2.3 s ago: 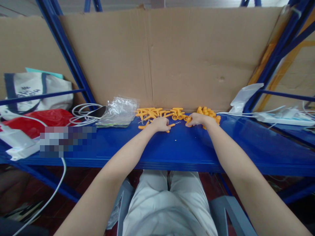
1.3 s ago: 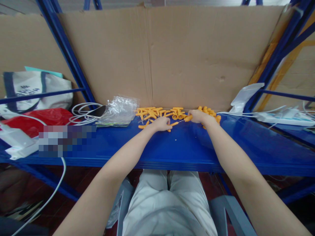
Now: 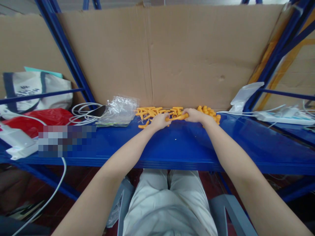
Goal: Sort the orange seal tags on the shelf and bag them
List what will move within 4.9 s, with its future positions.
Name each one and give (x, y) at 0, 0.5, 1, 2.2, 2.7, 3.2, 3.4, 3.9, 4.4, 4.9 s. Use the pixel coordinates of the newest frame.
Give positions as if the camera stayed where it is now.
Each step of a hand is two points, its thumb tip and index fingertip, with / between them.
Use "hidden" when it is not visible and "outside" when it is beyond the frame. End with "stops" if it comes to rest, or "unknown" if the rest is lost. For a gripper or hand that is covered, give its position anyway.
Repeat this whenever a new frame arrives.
orange T-handled corkscrew piece: (171, 119) (169, 118) (168, 117) (167, 116) (166, 116) (167, 116) (167, 116) (166, 116) (168, 111) (178, 105)
orange plastic sleeve cap: (183, 117) (181, 118) (181, 117) (180, 116) (179, 116) (180, 116) (180, 116) (179, 115) (181, 110) (187, 107)
left hand: (169, 121)/(169, 119) (168, 120)/(168, 116) (166, 120)/(166, 117) (167, 118)/(166, 115) (166, 118)/(166, 114) (166, 118)/(166, 115) (166, 118)/(166, 115) (166, 118)/(166, 115) (166, 115)/(164, 105) (164, 123)/(164, 121)
right hand: (186, 120)/(181, 117) (185, 122)/(181, 117) (181, 115)/(184, 118) (179, 109)/(182, 119) (179, 114)/(182, 117) (179, 110)/(183, 119) (179, 110)/(183, 120) (179, 116)/(180, 117) (179, 111)/(182, 110) (185, 110)/(185, 106)

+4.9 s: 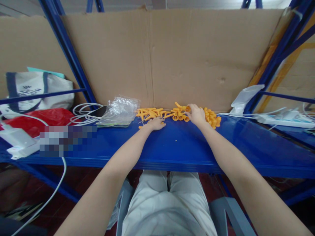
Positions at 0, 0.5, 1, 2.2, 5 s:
left hand: (165, 124)/(164, 123) (164, 122)/(162, 119) (163, 122)/(161, 119) (156, 117)/(156, 116) (167, 116)/(163, 109)
right hand: (186, 112)/(186, 107) (184, 114)/(183, 110) (182, 115)/(178, 113) (179, 119)/(178, 117) (198, 112)/(195, 113)

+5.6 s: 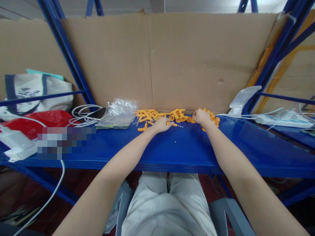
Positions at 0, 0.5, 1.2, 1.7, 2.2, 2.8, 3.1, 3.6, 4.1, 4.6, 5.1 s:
orange plastic sleeve cap: (194, 119) (194, 120) (194, 120) (192, 123) (189, 123) (187, 120) (186, 120) (186, 119) (179, 123) (180, 121) (180, 121)
left hand: (173, 122)/(170, 126) (176, 132)/(169, 129) (172, 129)/(169, 131) (172, 129)/(170, 130) (171, 128)/(168, 130) (170, 123)/(169, 125) stops
right hand: (196, 115)/(194, 115) (195, 115)/(194, 115) (195, 115)/(194, 114) (193, 118)/(192, 116) (190, 125)/(188, 123) (188, 125)/(185, 121) (189, 122)/(186, 121) (188, 123)/(187, 120) (180, 125)/(177, 124) (181, 122)/(178, 117) (179, 113)/(182, 124)

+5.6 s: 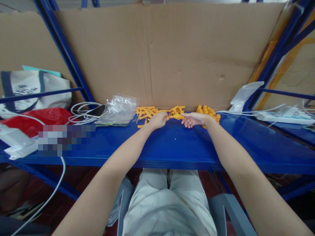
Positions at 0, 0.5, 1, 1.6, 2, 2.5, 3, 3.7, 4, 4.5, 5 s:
right hand: (180, 113)/(182, 123) (180, 116)/(179, 119) (179, 110)/(179, 120) (179, 109)/(179, 119) (179, 111)/(182, 118) (177, 111)/(181, 119) (177, 113)/(179, 117) (177, 112)/(181, 118) (179, 109)/(181, 120) (179, 108)/(180, 121) (177, 113)/(178, 115)

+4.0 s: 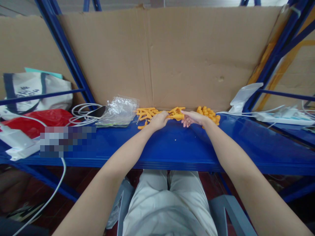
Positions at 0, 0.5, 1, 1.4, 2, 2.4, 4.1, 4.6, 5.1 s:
orange T-handled corkscrew piece: (170, 117) (169, 117) (169, 117) (178, 102) (176, 109) hidden hidden hidden hidden
orange plastic sleeve cap: (180, 116) (179, 117) (179, 116) (190, 104) (183, 114) hidden hidden hidden hidden
left hand: (168, 118)/(169, 118) (168, 118)/(169, 117) (168, 118)/(169, 116) (166, 117)/(168, 112) (161, 121)/(161, 123) (159, 123)/(161, 123) (140, 115)/(131, 115) (138, 115)/(130, 113) (130, 111)/(127, 106)
right hand: (179, 110)/(181, 121) (179, 109)/(180, 122) (177, 114)/(178, 116) (183, 105)/(186, 102) (181, 117)/(178, 110) (180, 119)/(178, 113) stops

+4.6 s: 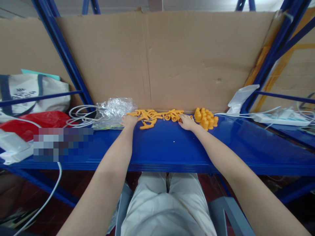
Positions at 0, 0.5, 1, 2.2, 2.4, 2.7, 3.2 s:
orange T-handled corkscrew piece: hidden hidden hidden (183, 104) (182, 110) (182, 111) (183, 121)
orange plastic sleeve cap: hidden hidden hidden (195, 104) (195, 106) (197, 106) (190, 114)
clear plastic bag: (115, 110) (113, 109) (143, 98) (171, 122) (170, 121) stops
left hand: (137, 116)/(129, 115) (128, 113)/(125, 108) (148, 112)/(154, 107) (159, 125)/(162, 128) (159, 123)/(161, 125) (159, 123)/(161, 125) (156, 119)/(159, 117)
right hand: (179, 122)/(177, 115) (179, 122)/(177, 115) (177, 121)/(176, 117) (197, 101)/(197, 99) (196, 101)/(196, 101) (197, 99)/(197, 101) (190, 107)/(189, 108)

